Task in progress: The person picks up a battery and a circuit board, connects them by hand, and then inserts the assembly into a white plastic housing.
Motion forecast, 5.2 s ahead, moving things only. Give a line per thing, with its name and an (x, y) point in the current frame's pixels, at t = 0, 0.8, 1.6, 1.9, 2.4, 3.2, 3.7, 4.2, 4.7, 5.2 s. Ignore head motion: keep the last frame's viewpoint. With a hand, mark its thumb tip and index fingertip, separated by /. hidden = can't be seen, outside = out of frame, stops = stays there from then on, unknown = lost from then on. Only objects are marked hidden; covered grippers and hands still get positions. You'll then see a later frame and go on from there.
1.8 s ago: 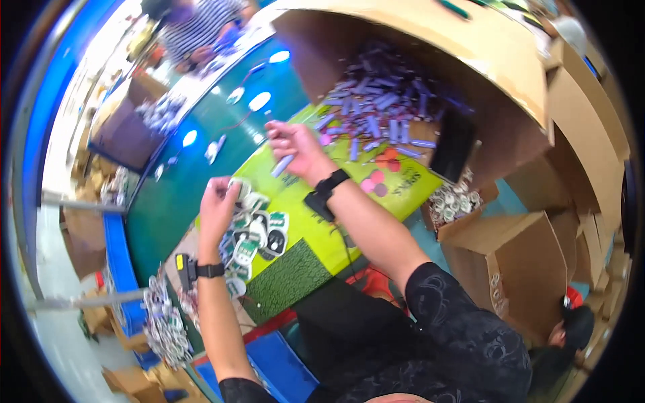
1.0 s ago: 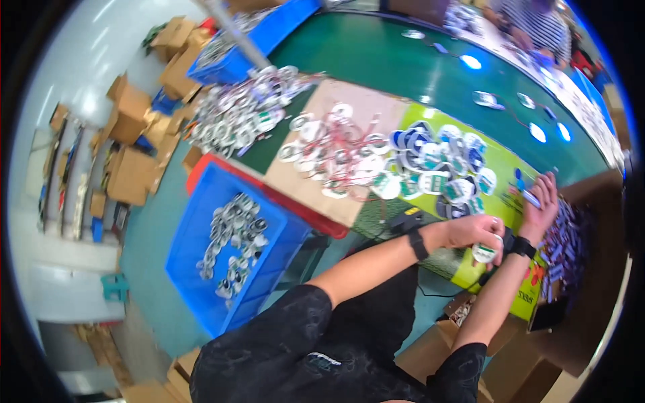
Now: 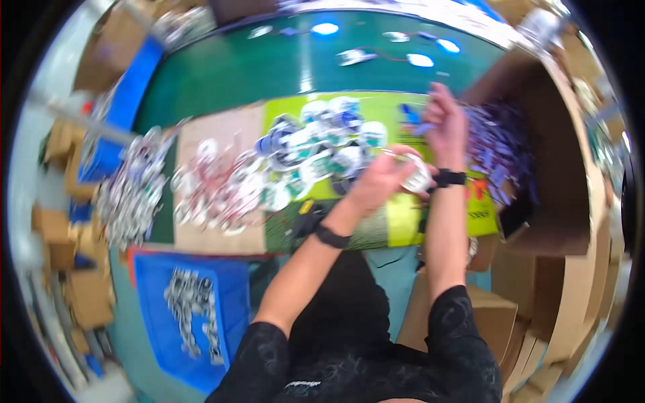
purple battery with wire lead: (423, 129) hidden (414, 230) (411, 230) (425, 227) hidden hidden hidden hidden hidden
white plate with green circuit board: (415, 174) (374, 112) (391, 200) (385, 199) (387, 190) (385, 188) (383, 186) (382, 185) (377, 180) (389, 192)
left hand: (412, 163)/(418, 156) (376, 104)/(381, 104) (396, 196)/(399, 195) (394, 197)/(398, 198) (379, 192)/(383, 170) (378, 190)/(383, 169) (376, 188)/(380, 169) (374, 188)/(378, 169) (374, 186)/(377, 167) (381, 203)/(381, 174)
right hand: (439, 91)/(432, 82) (395, 112)/(395, 107) (408, 201)/(410, 199) (402, 206)/(406, 200) (416, 205)/(418, 200) (392, 201)/(394, 196) (390, 200)/(391, 196) (388, 198)/(390, 195) (386, 196)/(385, 190) (326, 230)/(318, 214)

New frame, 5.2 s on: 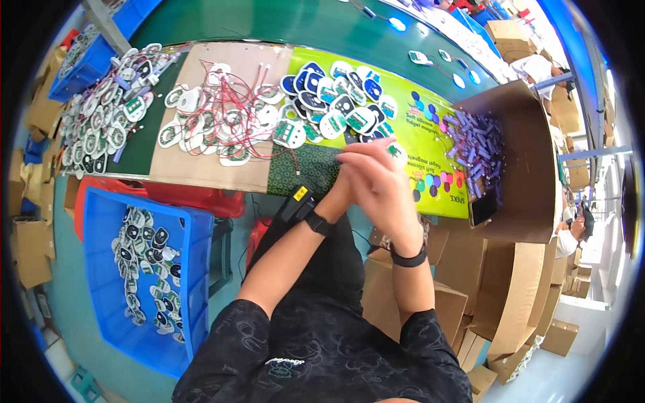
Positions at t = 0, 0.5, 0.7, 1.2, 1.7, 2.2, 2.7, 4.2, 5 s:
white plate with green circuit board: (397, 155) (401, 156) (402, 157) (402, 153) (401, 155) (399, 154) (397, 153) (389, 171) (369, 168)
white LED housing with red wires: hidden hidden hidden hidden hidden hidden outside (481, 125) (428, 172)
left hand: (388, 163)/(392, 138) (395, 156)/(398, 137) (394, 158)/(399, 142) (397, 158)/(404, 142) (400, 155)/(401, 138) (398, 168)/(402, 144) (394, 154)/(399, 140) (381, 160)/(391, 160) (377, 136)/(382, 150)
right hand: (350, 171)/(347, 154) (286, 154)/(291, 139) (235, 185)/(222, 168) (193, 73)/(184, 72) (188, 92)/(187, 89) outside outside (485, 134)/(481, 121) (430, 178)/(438, 168)

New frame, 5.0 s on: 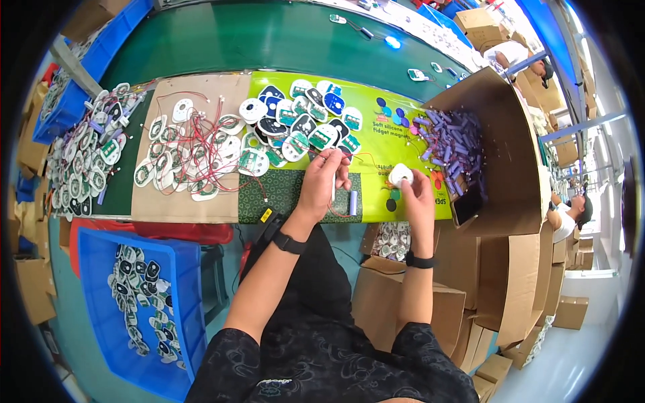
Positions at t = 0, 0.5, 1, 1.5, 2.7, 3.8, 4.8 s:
white plate with green circuit board: (335, 184) (334, 187) (330, 187) (341, 176) (353, 175) (356, 165) (355, 166)
white LED housing with red wires: (400, 176) (397, 181) (394, 187) (390, 193) stops
left hand: (338, 151)/(345, 164) (340, 153)/(348, 164) (334, 151)/(345, 162) (360, 167)/(360, 170) (349, 162)/(355, 160) (350, 161)/(356, 150) (350, 164)/(353, 151)
right hand: (403, 183)/(410, 171) (368, 155)/(367, 153) (400, 140)/(394, 144) (386, 161)/(395, 144) (371, 173)/(367, 175) (367, 170)/(369, 167) (366, 167)/(367, 164)

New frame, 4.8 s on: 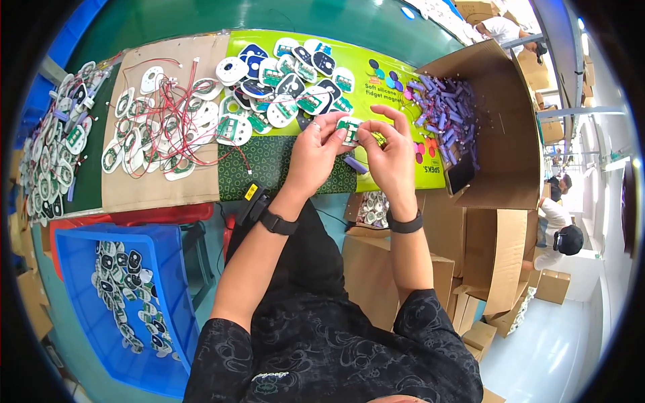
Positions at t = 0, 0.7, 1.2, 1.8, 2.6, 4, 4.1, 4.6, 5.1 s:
purple battery with wire lead: (356, 164) (356, 164) (366, 169) (400, 54) outside (314, 7) stops
white plate with green circuit board: (350, 131) (338, 124) (333, 125) (300, 57) outside outside stops
white LED housing with red wires: (387, 161) (387, 161) (387, 161) outside outside outside stops
left hand: (344, 129)/(346, 115) (344, 128)/(346, 111) (355, 136)/(355, 115) outside outside (339, 147)/(340, 120) stops
right hand: (362, 133)/(363, 129) (367, 130)/(366, 121) (419, 133)/(408, 127) (424, 138)/(407, 134) (412, 136)/(398, 135) (402, 91)/(396, 87) (405, 82)/(403, 80) (424, 93)/(418, 80) (428, 104)/(420, 89)

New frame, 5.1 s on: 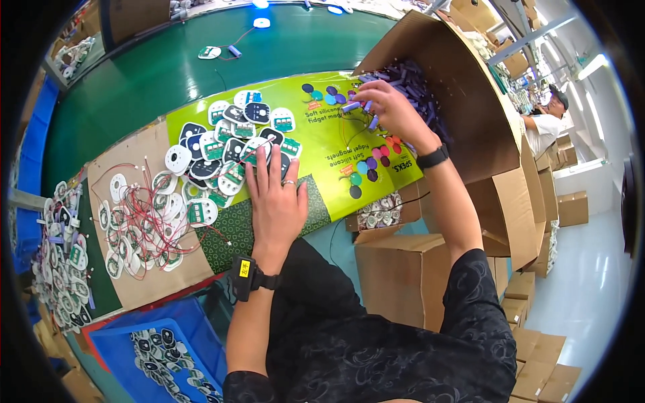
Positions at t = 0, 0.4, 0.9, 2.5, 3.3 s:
purple battery with wire lead: (351, 106) (351, 113) (357, 140) (350, 191) (353, 189)
white plate with green circuit board: (255, 151) (255, 151) (255, 151) (308, 122) (276, 190)
right hand: (373, 104)/(359, 94) (352, 146)/(349, 140) (392, 102)/(380, 104) (354, 149)/(349, 147) (360, 149)/(356, 147)

